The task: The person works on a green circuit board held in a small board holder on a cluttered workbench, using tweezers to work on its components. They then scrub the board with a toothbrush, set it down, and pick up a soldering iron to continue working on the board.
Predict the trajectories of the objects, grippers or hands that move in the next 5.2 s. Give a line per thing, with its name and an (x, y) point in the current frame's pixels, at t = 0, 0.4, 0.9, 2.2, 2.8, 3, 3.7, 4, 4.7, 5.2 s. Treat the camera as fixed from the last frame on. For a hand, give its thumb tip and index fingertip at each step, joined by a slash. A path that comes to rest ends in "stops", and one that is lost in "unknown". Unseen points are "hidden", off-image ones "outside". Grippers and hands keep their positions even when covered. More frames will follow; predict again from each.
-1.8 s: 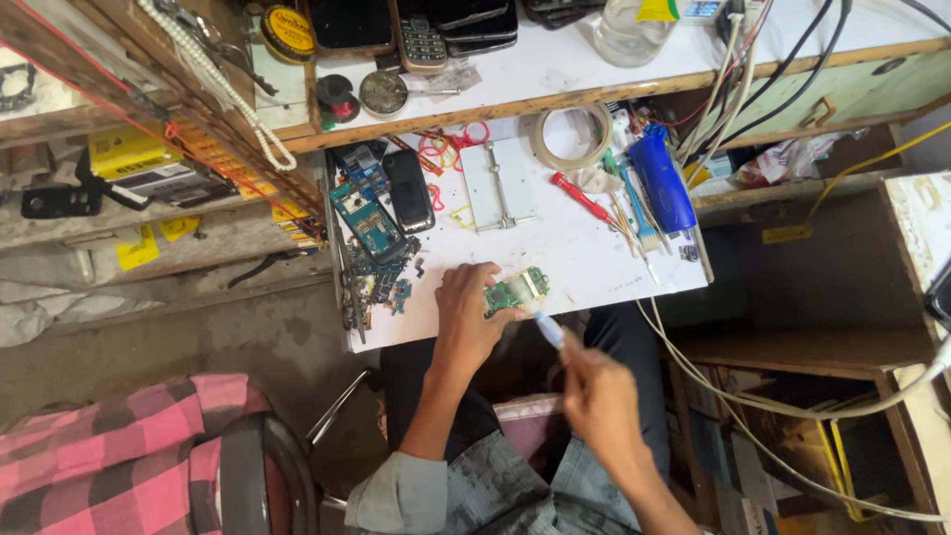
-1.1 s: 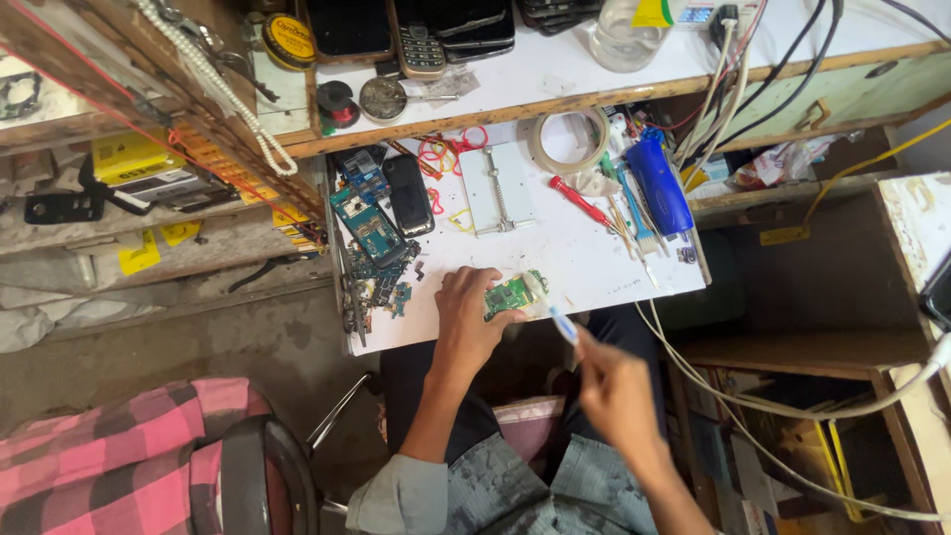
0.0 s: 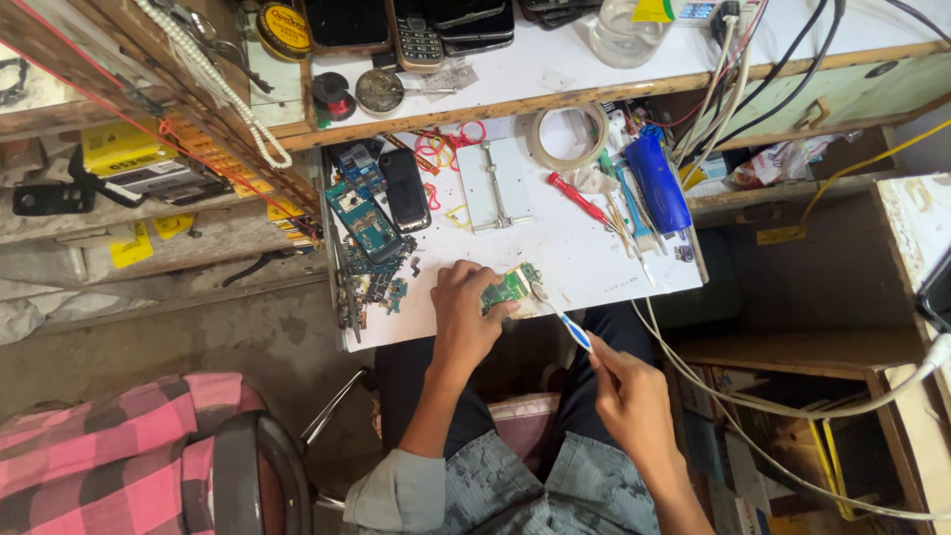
green circuit board: (508, 287) (508, 286) (513, 286) (509, 288) (506, 321) (513, 331) (522, 334) (524, 335) (519, 336) (508, 337)
blue and white toothbrush: (575, 330) (575, 326) (577, 319) (564, 327) (552, 341) (561, 346) (547, 350) (554, 365) (543, 346) (573, 349)
left hand: (514, 305)/(501, 282) (515, 305)/(501, 281) (516, 306)/(502, 280) (511, 293)/(501, 277) (499, 325)/(507, 323) (511, 338)/(527, 338) (520, 341)/(543, 346) (522, 343)/(544, 345) (518, 341)/(538, 348) (505, 336)/(511, 344)
right hand: (594, 352)/(590, 329) (594, 351)/(589, 328) (597, 344)/(591, 321) (572, 357)/(569, 338) (562, 370)/(560, 353) (570, 380)/(571, 362) (560, 383)/(559, 370) (566, 396)/(564, 380) (565, 381)/(560, 360) (594, 370)/(593, 360)

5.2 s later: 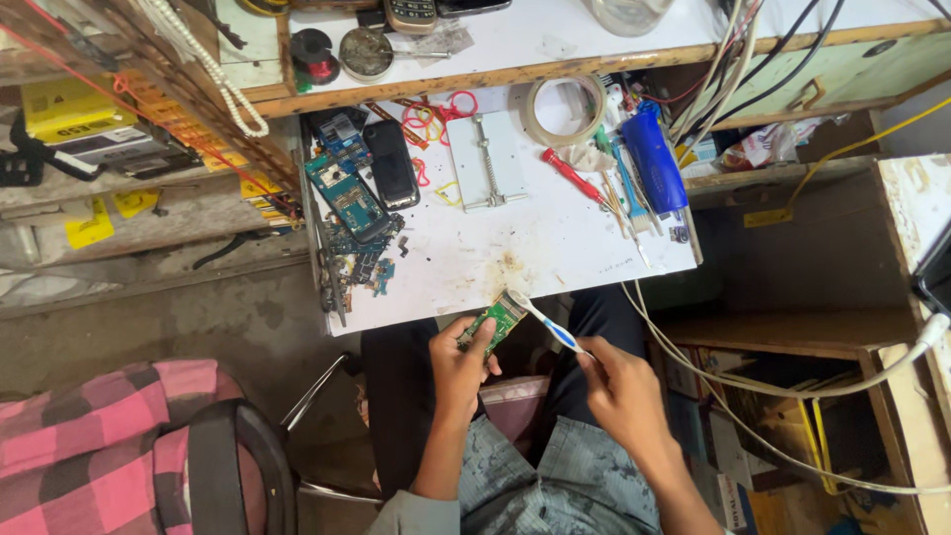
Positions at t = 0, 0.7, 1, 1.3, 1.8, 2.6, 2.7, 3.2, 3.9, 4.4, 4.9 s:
blue and white toothbrush: (560, 333) (552, 341) (554, 343) (563, 354) (559, 356) (537, 358) (550, 349) (537, 353) (545, 366) (574, 354) (569, 361)
left hand: (492, 320)/(497, 328) (492, 320)/(496, 323) (494, 318)/(496, 320) (493, 316)/(495, 320) (493, 314)/(494, 320) (491, 318)/(497, 316) (490, 321)/(500, 315) (478, 324)/(505, 314) (482, 328)/(500, 311) (500, 315)/(503, 314) (495, 315)/(502, 307)
right hand: (581, 354)/(580, 344) (574, 366)/(572, 354) (576, 370)/(575, 361) (580, 378)/(581, 370) (578, 380)/(578, 374) (557, 376)/(556, 368) (566, 375)/(565, 371) (560, 375)/(558, 371) (569, 385)/(563, 380) (592, 384)/(577, 376) (583, 386)/(572, 380)

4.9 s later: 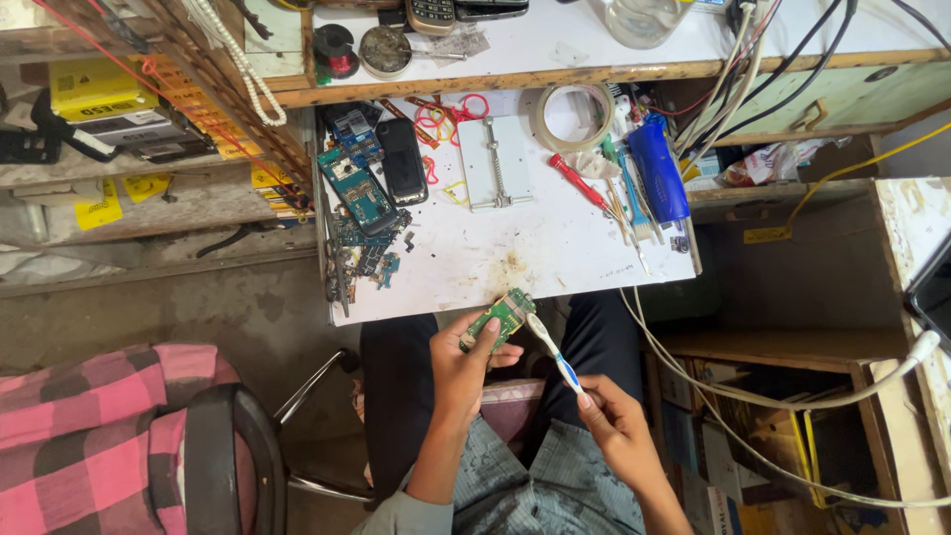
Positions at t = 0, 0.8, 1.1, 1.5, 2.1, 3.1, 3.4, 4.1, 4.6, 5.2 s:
green circuit board: (499, 318) (507, 317) (507, 317) (473, 312) (489, 338) (482, 317) (482, 317) (486, 316) stops
blue and white toothbrush: (566, 370) (536, 367) (530, 380) (581, 346) (589, 347) (551, 362) (533, 326) (540, 332) (541, 343) (520, 358)
left hand: (496, 320)/(502, 312) (474, 324)/(507, 309) (473, 322)/(510, 311) (459, 323)/(475, 315) (473, 334)/(459, 316) (462, 322)/(458, 329) stops
right hand: (579, 396)/(568, 389) (556, 390)/(548, 374) (549, 396)/(543, 382) (591, 375)/(576, 364) (597, 380)/(584, 363) (567, 384)/(563, 376) (551, 356)/(554, 362) (563, 368)/(565, 374) (560, 370)/(555, 365) (548, 380)/(546, 374)

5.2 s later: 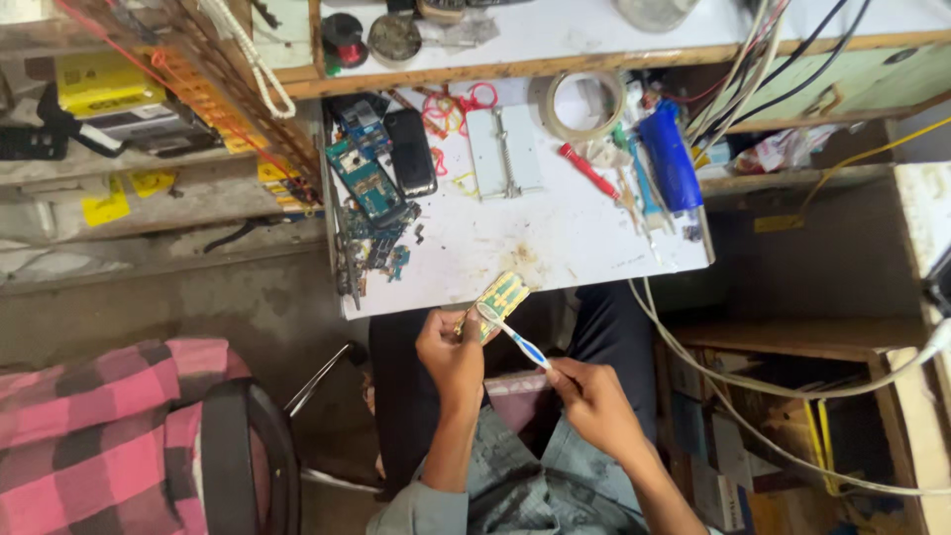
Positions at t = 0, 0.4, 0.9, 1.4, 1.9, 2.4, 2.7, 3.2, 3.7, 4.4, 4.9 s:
green circuit board: (495, 303) (529, 327) (533, 333) (517, 327) (506, 305) (486, 291) (508, 244) (507, 252) (515, 260) stops
blue and white toothbrush: (528, 348) (606, 286) (616, 288) (586, 284) (534, 347) (604, 317) (621, 316) (622, 304) (666, 278) (660, 160) (660, 196)
left hand: (474, 309)/(471, 320) (501, 335)/(494, 341) (508, 337)/(501, 341) (507, 333)/(511, 328) (478, 320)/(499, 307) (456, 307)/(466, 290) (497, 294)/(503, 261) (478, 290)/(485, 281) (504, 330)/(500, 349) (522, 327)/(508, 358) (531, 337)/(526, 325)
right hand: (556, 370)/(553, 364) (566, 322)/(564, 314) (565, 315)/(566, 326) (566, 316)/(559, 307) (551, 367)/(551, 365) (605, 344)/(596, 344) (621, 346)/(607, 347) (619, 340)/(623, 326) (659, 313)/(663, 299) (668, 205)/(676, 180) (759, 175)/(766, 184)

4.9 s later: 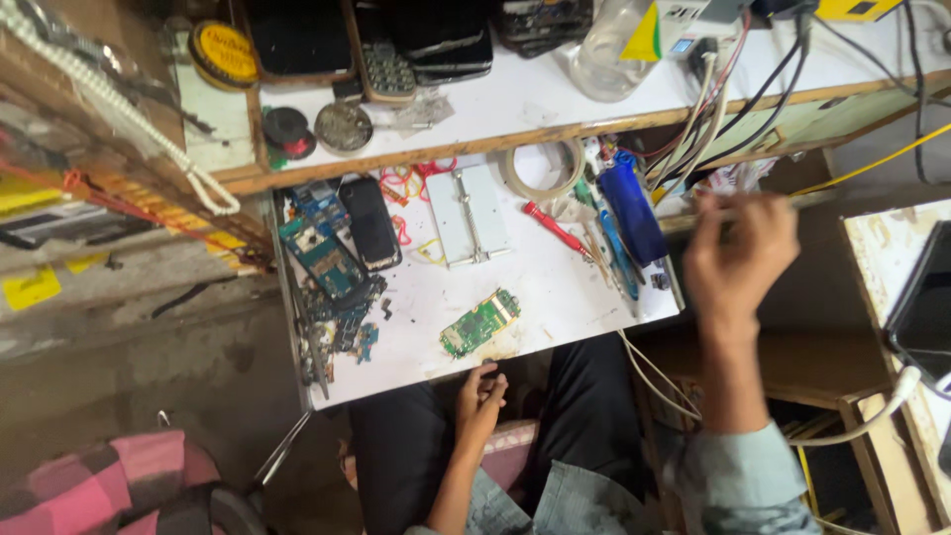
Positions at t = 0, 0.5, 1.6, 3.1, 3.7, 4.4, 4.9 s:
yellow soldering iron: hidden hidden hidden hidden (747, 174) (528, 346) (606, 296)
left hand: (507, 367)/(501, 354) (490, 355)/(487, 353) (493, 353)/(485, 364) (496, 346)/(487, 368) (499, 335)/(492, 365) (497, 344)/(485, 371) (480, 360)/(475, 386)
right hand: (709, 202)/(717, 210) outside outside unknown

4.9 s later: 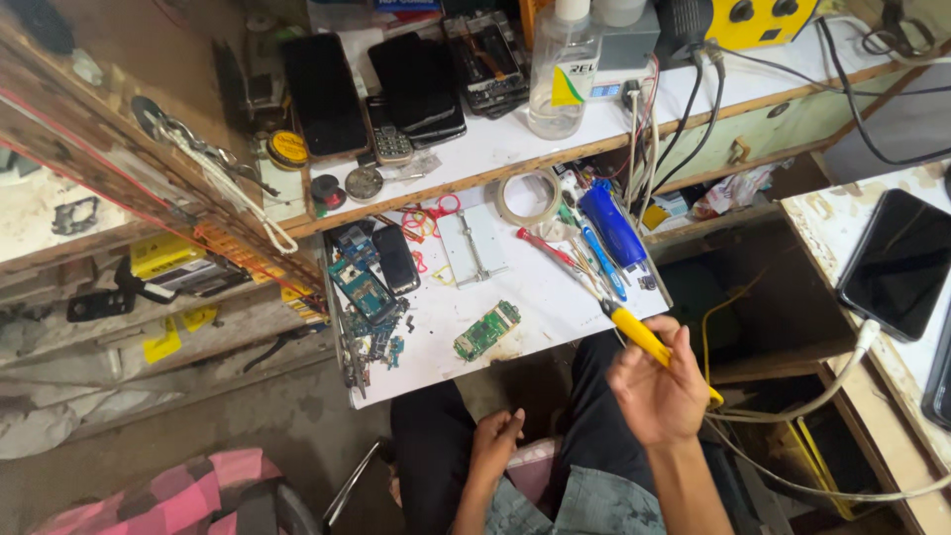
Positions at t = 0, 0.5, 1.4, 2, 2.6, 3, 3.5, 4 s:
yellow soldering iron: (626, 322) (502, 393) (667, 366) (664, 386) (630, 390) (629, 385) (635, 401) (623, 411)
blue solder wire spool: hidden hidden hidden hidden (388, 265) (443, 349) (461, 368) (465, 358)
left hand: (525, 404)/(523, 431) (520, 415)/(520, 422) (411, 262)/(393, 238) (392, 200)/(381, 192) (398, 276)/(378, 243) (464, 368)/(429, 322) (486, 380)/(438, 345) (490, 370)/(445, 340)
right hand: (682, 334)/(651, 334) (542, 393)/(518, 395) (696, 377)/(681, 391) (696, 389)/(678, 393) (666, 386)/(644, 388) (678, 391)/(639, 381) (702, 405)/(655, 395) (669, 433)/(646, 408)

